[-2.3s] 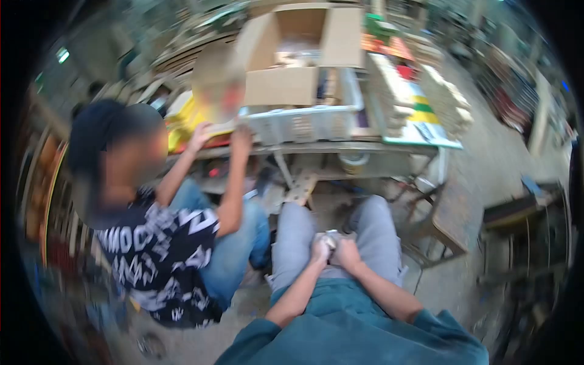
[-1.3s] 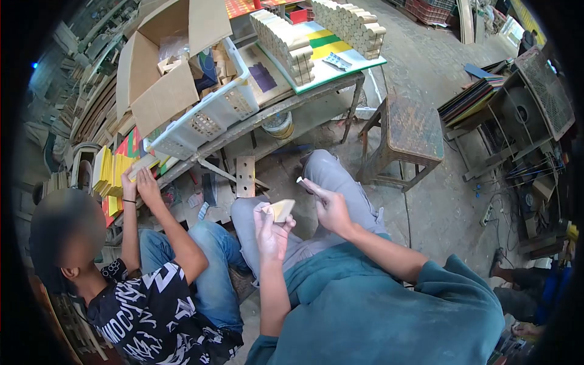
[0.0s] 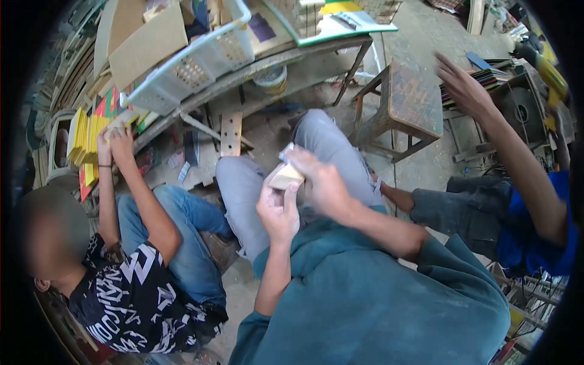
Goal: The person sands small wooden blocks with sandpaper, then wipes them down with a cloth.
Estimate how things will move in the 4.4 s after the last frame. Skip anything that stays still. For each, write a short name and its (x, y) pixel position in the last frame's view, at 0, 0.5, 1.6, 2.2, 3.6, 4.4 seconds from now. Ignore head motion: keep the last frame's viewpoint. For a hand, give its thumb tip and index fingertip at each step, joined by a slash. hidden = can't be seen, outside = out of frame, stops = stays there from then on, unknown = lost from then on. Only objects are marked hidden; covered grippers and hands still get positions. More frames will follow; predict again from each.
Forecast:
triangular wooden block: (286, 177) (288, 189) (284, 192) (283, 192) (265, 197) (270, 196)
folded piece of sandpaper: (287, 152) (288, 165) (288, 170) (287, 172) (279, 185) (278, 178)
left hand: (294, 184)/(284, 168) (292, 194)/(285, 181) (290, 193)/(285, 186) (288, 193)/(284, 185) (280, 199)/(266, 192) (284, 202)/(274, 191)
right hand: (307, 176)/(291, 154) (302, 185)/(287, 164) (300, 186)/(286, 171) (298, 188)/(284, 174) (292, 208)/(277, 190) (293, 199)/(276, 179)

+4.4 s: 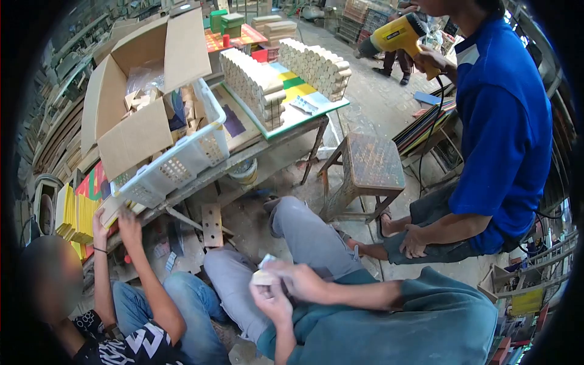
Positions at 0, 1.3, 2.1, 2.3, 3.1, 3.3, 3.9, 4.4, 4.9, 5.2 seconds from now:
folded piece of sandpaper: (267, 262) (264, 262) (274, 241) (272, 245) (258, 271) (259, 272) (263, 268) (266, 258) stops
left hand: (276, 281)/(265, 273) (270, 283)/(256, 278) (266, 287)/(245, 277) (256, 286)/(242, 271) (250, 273)/(262, 269) (253, 271)/(263, 268) (253, 268)/(265, 263) (257, 268)/(270, 261) (255, 267)/(263, 262) (251, 268)/(262, 259)
right hand: (284, 277)/(265, 263) (281, 281)/(263, 269) (292, 256)/(273, 244) (294, 261)/(277, 249) (274, 280)/(255, 272) (273, 282)/(259, 271) (271, 280)/(261, 269) (276, 274)/(263, 259) stops

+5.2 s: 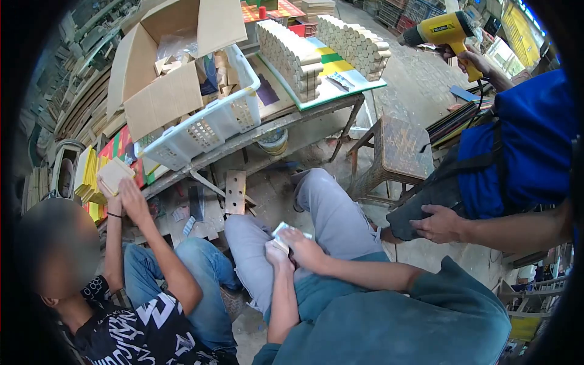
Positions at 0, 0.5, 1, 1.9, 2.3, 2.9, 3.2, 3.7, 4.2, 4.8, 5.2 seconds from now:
folded piece of sandpaper: (284, 231) (280, 239) (289, 219) (284, 224) (285, 220) (289, 213) (279, 227) (275, 223) (269, 236) (275, 239) (280, 235)
left hand: (269, 240)/(282, 231) (266, 241)/(276, 237) (268, 239)/(282, 236) (264, 243)/(264, 229) (262, 243)/(260, 231) (265, 247)/(259, 231) (266, 243)/(267, 229) (260, 240)/(265, 230) (257, 245)/(264, 234) (267, 249)/(271, 241) (267, 253)/(274, 247)
right hand: (292, 249)/(281, 232) (291, 253)/(279, 237) (293, 235)/(281, 223) (295, 236)/(280, 227) (295, 234)/(281, 225) (301, 226)/(287, 217) (294, 239)/(278, 231) (293, 236)/(278, 227) (286, 244)/(271, 235) (292, 249)/(276, 237) (296, 246)/(279, 235)

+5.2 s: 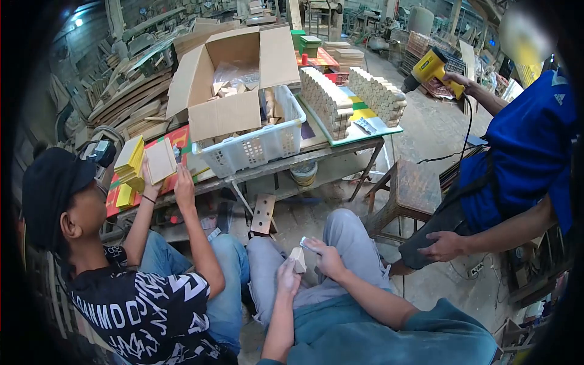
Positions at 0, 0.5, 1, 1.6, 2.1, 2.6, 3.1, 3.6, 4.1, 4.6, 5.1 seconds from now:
triangular wooden block: (297, 260) (289, 259) (293, 259) (286, 259) (295, 256) (290, 251) (285, 257) (303, 258) (291, 260) (296, 256) (294, 256)
folded piece of sandpaper: (306, 243) (291, 251) (307, 233) (299, 237) (309, 237) (311, 231) (289, 248) (302, 238) (297, 238) (304, 236) (304, 235)
left hand: (291, 258)/(298, 254) (286, 255)/(292, 250) (282, 259)/(292, 254) (274, 261)/(282, 252) (288, 258)/(292, 250) (289, 255)/(287, 246) (294, 259)/(285, 250) (299, 256)/(301, 248) (287, 257)/(292, 253) (291, 254)/(294, 249) (294, 255)/(293, 251)
right hand: (318, 254)/(305, 242) (307, 258)/(291, 250) (315, 249)/(305, 236) (310, 248)/(297, 235) (316, 249)/(304, 236) (322, 243)/(312, 231) (299, 259)/(286, 249) (315, 252)/(300, 239) (312, 248)/(298, 238) (319, 246)/(306, 235) (320, 247)/(306, 236)

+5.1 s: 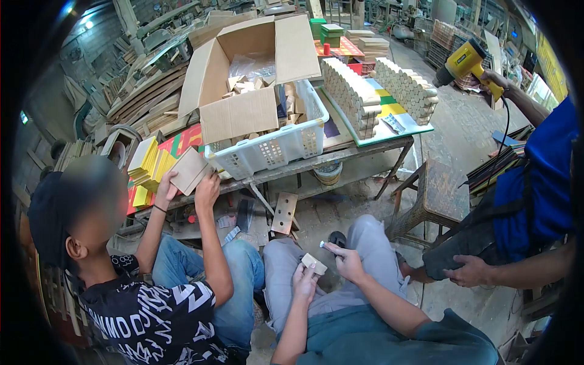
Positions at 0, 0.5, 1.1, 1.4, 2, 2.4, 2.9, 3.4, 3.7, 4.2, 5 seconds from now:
triangular wooden block: (313, 265) (311, 269) (314, 266) (312, 272) (306, 262) (310, 259) (304, 262) (301, 266) (303, 264) (309, 261) (308, 261)
folded piece of sandpaper: (324, 245) (307, 259) (331, 243) (308, 258) (337, 235) (320, 254) (319, 248) (310, 260) (314, 253) (326, 245) (318, 248)
left hand: (312, 265)/(312, 259) (311, 268)/(309, 260) (310, 262)/(315, 257) (303, 264)/(310, 259) (300, 266)/(303, 258) (319, 264)/(311, 256) (307, 267)/(300, 259) (313, 267)/(304, 261) (313, 266)/(303, 261) (315, 266)/(306, 258) (310, 263)/(303, 257)
right hand: (340, 257)/(326, 246) (322, 267)/(306, 260) (342, 252)/(333, 243) (326, 264)/(310, 256) (346, 248)/(335, 234) (336, 264)/(323, 253) (327, 260)/(315, 247) (323, 269)/(310, 259) (327, 265)/(315, 251) (336, 253)/(325, 241) (330, 260)/(321, 246)

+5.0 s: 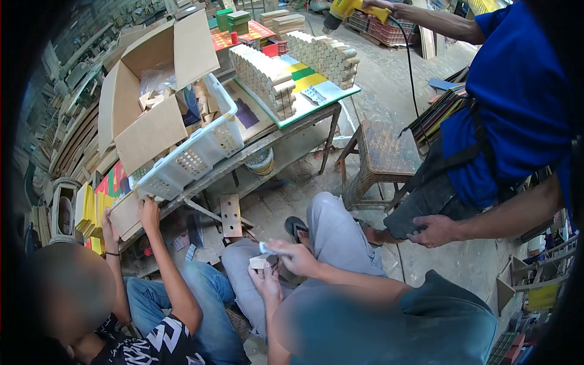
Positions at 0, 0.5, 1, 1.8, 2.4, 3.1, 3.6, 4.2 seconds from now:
folded piece of sandpaper: (266, 247) (276, 238) (267, 240) (268, 239) (273, 236) (275, 238) (267, 240) (272, 239)
right hand: (283, 255)/(268, 244) (292, 247)/(278, 237) (280, 250)/(265, 239) (283, 252)/(267, 240) (285, 244)/(270, 232) (286, 247)/(273, 236) (285, 250)/(268, 240) (286, 246)/(273, 236)

